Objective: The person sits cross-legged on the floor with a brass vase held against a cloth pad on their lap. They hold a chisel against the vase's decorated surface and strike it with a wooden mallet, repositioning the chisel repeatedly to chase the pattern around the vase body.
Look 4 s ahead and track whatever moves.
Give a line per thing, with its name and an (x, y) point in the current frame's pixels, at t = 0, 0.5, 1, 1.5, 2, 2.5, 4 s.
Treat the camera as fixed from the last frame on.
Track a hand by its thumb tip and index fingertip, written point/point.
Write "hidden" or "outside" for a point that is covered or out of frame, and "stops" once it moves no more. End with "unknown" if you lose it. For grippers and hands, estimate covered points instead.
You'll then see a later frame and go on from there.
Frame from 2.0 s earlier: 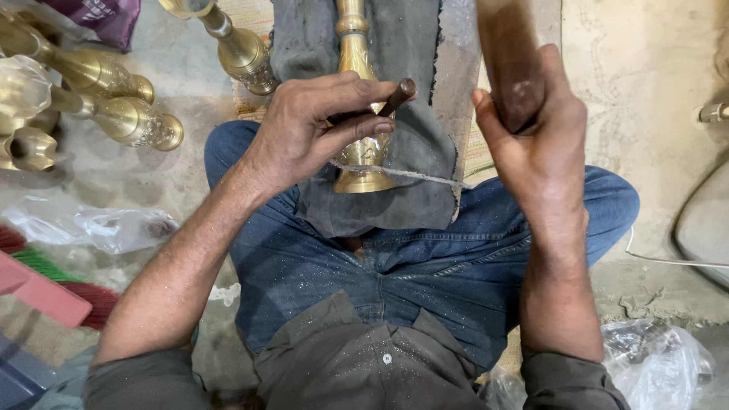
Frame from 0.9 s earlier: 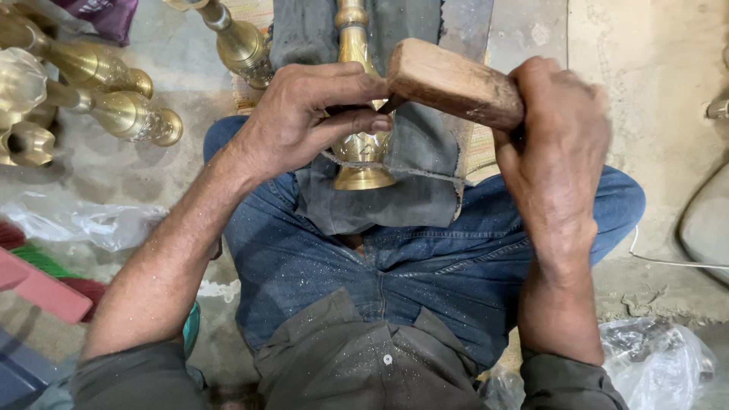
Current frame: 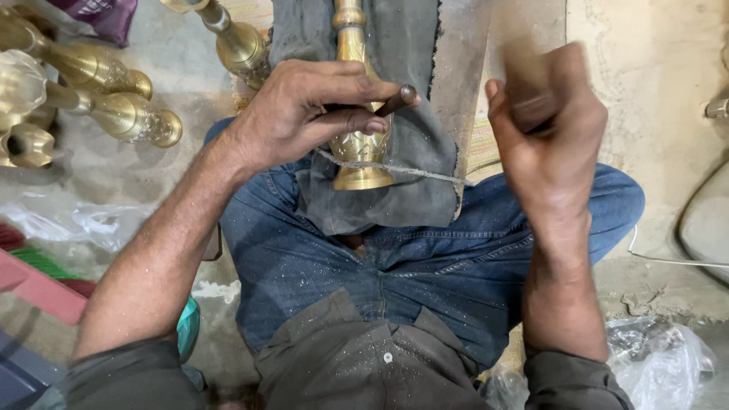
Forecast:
dark metal chisel: (393, 104) (391, 104) (368, 99) (414, 82) (375, 61) (371, 86) (484, 118)
wooden block mallet: (524, 74) (468, 60) (477, 20) outside (506, 4) (488, 86) (608, 132)
engraved brass vase: (358, 93) (358, 93) (387, 89) (414, 84) stops
left hand: (378, 133)/(401, 97) (374, 129)/(397, 99) (369, 129)/(379, 89) (419, 105)/(417, 62) (394, 95)/(390, 47) (391, 114)/(382, 70) (458, 135)/(488, 113)
right hand: (497, 104)/(515, 92) (487, 96)/(505, 104) unknown

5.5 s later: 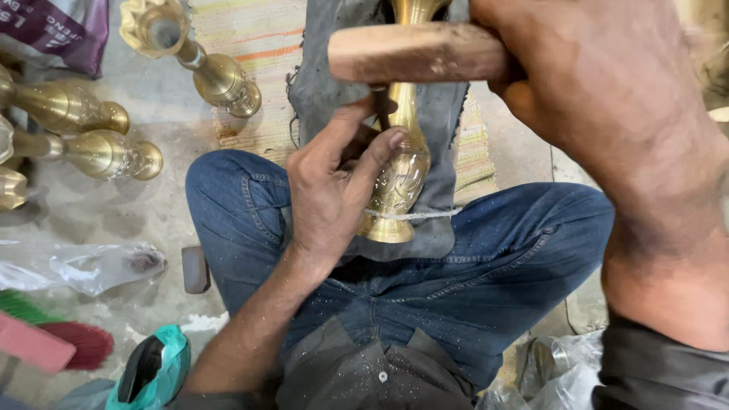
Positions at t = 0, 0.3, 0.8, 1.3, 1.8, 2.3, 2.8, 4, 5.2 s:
dark metal chisel: (383, 113) (359, 124) (362, 134) (374, 125) (386, 116) (426, 104) (453, 119) (474, 157) (415, 123)
wooden block mallet: (421, 54) (385, 51) (395, 56) (422, 84) (439, 49) (499, 57) (573, 65) (569, 164) (488, 73)
left hand: (396, 140)/(379, 103) (380, 144)/(360, 137) (392, 147)/(365, 138) (392, 147)/(365, 139) (407, 142)/(386, 112) (432, 137)/(425, 96) (443, 154)/(448, 113) (452, 179)/(479, 150) (418, 155)/(412, 113)
right hand: (497, 55)/(498, 20) (497, 44)/(474, 11) (507, 40)/(472, 8) (520, 47)/(503, 10) (556, 51)/(544, 21) (546, 76)/(572, 49) (535, 92)/(568, 90) (524, 140)/(540, 153) (539, 88)/(558, 68)

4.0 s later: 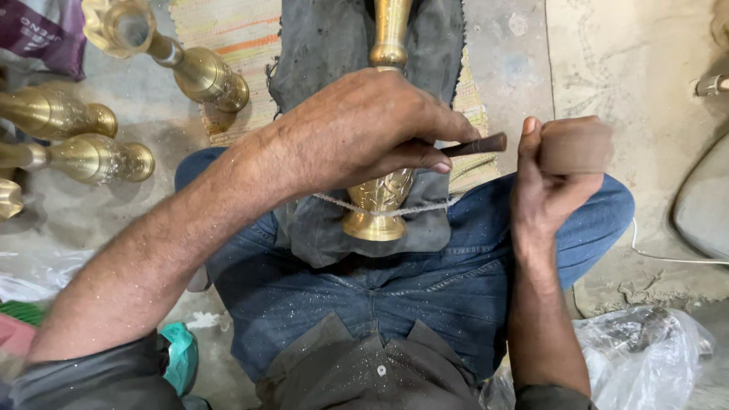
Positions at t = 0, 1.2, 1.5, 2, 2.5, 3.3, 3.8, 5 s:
dark metal chisel: (467, 148) (401, 115) (403, 116) (404, 117) (376, 105) (360, 69) (368, 72) (384, 74)
wooden block mallet: (573, 148) (478, 56) (486, 71) (490, 76) (507, 32) outside outside (408, 3)
left hand: (444, 173)/(472, 140) (406, 149)/(398, 104) (407, 150)/(402, 106) (406, 149)/(400, 98) (382, 136)/(381, 92) (376, 101)/(359, 59) (391, 95)/(377, 69) (403, 94)/(387, 66)
right hand: (523, 125)/(541, 137) (536, 70)/(555, 47) (531, 75)/(575, 67) (536, 80)/(574, 72) (527, 73)/(560, 45) (487, 3)/outside outside (449, 25)/outside

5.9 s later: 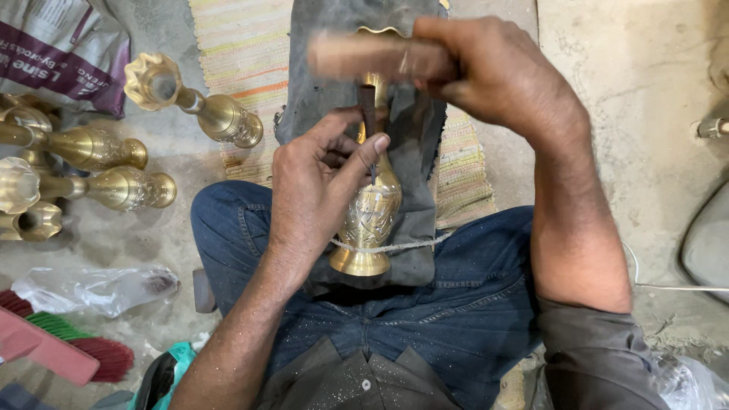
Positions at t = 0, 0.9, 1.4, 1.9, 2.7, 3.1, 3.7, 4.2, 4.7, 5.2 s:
wooden block mallet: (387, 58) (424, 27) (401, 55) (434, 34) (401, 68) (399, 68) (449, 36) (409, 69) (422, 34) (415, 48)
right hand: (419, 86)/(425, 54) (426, 60)/(450, 33) (434, 87)/(439, 54) (425, 89)/(443, 56) (435, 89)/(447, 62) (429, 91)/(442, 63) (431, 82)/(457, 62) (442, 92)/(446, 57) (432, 86)/(446, 65) (434, 76)/(454, 55)

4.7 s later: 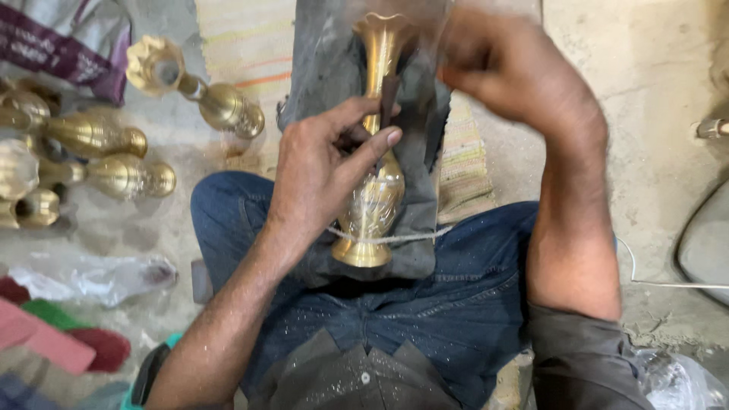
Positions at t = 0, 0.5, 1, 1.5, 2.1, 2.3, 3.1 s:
wooden block mallet: (431, 25) (423, 39) (508, 45) (426, 51) (424, 62) (423, 63) (488, 64)
left hand: (394, 138)/(386, 109) (396, 135)/(391, 104) (394, 133)/(393, 103) (396, 133)/(391, 103) (394, 133)/(395, 101) stops
right hand: (439, 78)/(453, 57) (441, 68)/(462, 47) (463, 34)/(489, 52) (448, 77)/(463, 73) (437, 86)/(454, 63) (442, 87)/(459, 69) (440, 85)/(455, 74)

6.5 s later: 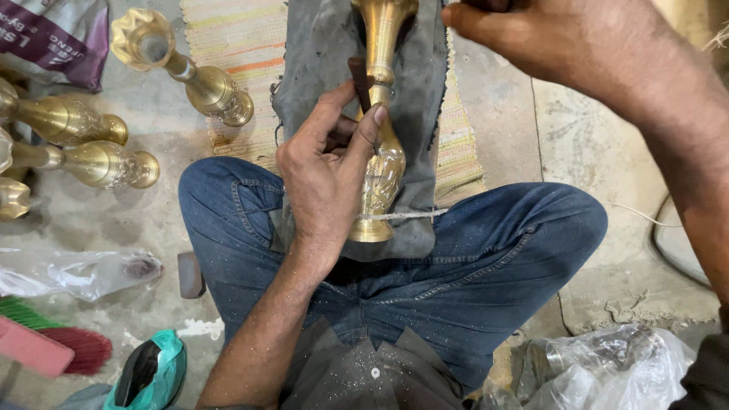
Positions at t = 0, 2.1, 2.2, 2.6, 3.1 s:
wooden block mallet: (484, 5) (428, 42) (504, 23) (421, 15) (407, 3)
left hand: (379, 115)/(360, 81) (388, 122)/(369, 89) (387, 124)/(369, 90) (387, 129)/(371, 94) (387, 130)/(370, 97)
right hand: (472, 33)/(492, 21) (480, 47)/(492, 39) (482, 45)/(496, 39) (471, 56)/(486, 40) (462, 57)/(480, 20)

